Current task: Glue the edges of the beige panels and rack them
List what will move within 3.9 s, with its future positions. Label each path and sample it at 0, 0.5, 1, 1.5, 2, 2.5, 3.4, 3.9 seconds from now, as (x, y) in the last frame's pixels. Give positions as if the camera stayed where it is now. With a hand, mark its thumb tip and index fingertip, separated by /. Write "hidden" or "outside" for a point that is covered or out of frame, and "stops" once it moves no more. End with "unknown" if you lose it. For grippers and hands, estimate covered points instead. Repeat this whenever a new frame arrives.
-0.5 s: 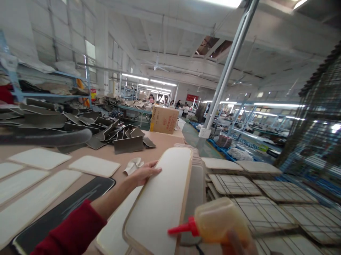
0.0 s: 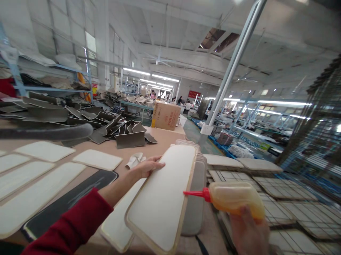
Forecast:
glue bottle with red nozzle: (233, 198) (229, 192) (222, 176) (220, 194) (214, 197) (223, 180) (218, 193) (230, 194)
beige rounded panel: (163, 195) (166, 190) (173, 187) (175, 184) (173, 180) (178, 182) (179, 179) (180, 179)
left hand: (167, 166)/(170, 159) (169, 164)/(168, 155) (173, 165)/(176, 156) (172, 167)/(177, 154) (170, 165)/(169, 151) (174, 168)/(176, 153) (175, 165)/(175, 151) (177, 164)/(176, 152)
right hand: (237, 202)/(242, 193) (238, 197)/(235, 188) (227, 179)/(233, 171) (232, 192)/(237, 185) (226, 192)/(230, 186) (230, 183)/(233, 179) (229, 190)/(227, 185) (238, 194)/(235, 189)

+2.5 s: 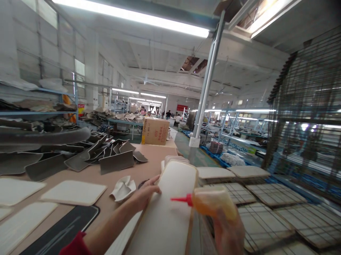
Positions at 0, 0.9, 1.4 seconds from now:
glue bottle with red nozzle: (212, 202) (211, 219) (222, 217)
right hand: (218, 205)/(222, 198) (220, 213)/(219, 205) (229, 217)/(227, 209)

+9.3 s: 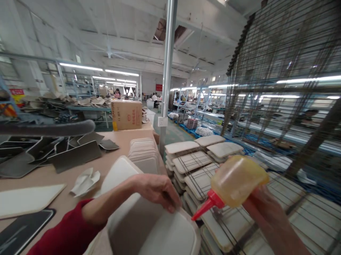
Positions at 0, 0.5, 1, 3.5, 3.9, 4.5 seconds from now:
glue bottle with red nozzle: (235, 182) (229, 187) (235, 187) hidden (238, 196) (223, 181)
beige rounded panel: (152, 228) (150, 240) (149, 237) (130, 219) (136, 214) (142, 211)
left hand: (178, 219)/(182, 219) (181, 235)/(187, 237) (182, 229)/(186, 231) (151, 175)/(150, 178) (150, 172)/(149, 175) (146, 170)/(142, 174)
right hand: (250, 182)/(244, 162) (243, 183)/(223, 162) (249, 184)/(232, 163) unknown

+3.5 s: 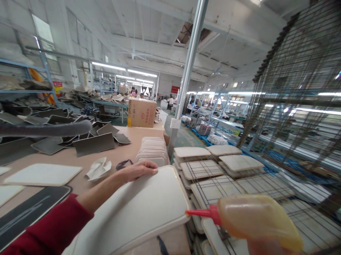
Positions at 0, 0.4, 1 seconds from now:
glue bottle with red nozzle: hidden (254, 217) (237, 196)
beige rounded panel: (136, 211) (142, 208) (148, 206)
left hand: (160, 173)/(158, 177) (159, 170)/(157, 173) (155, 167)/(151, 171)

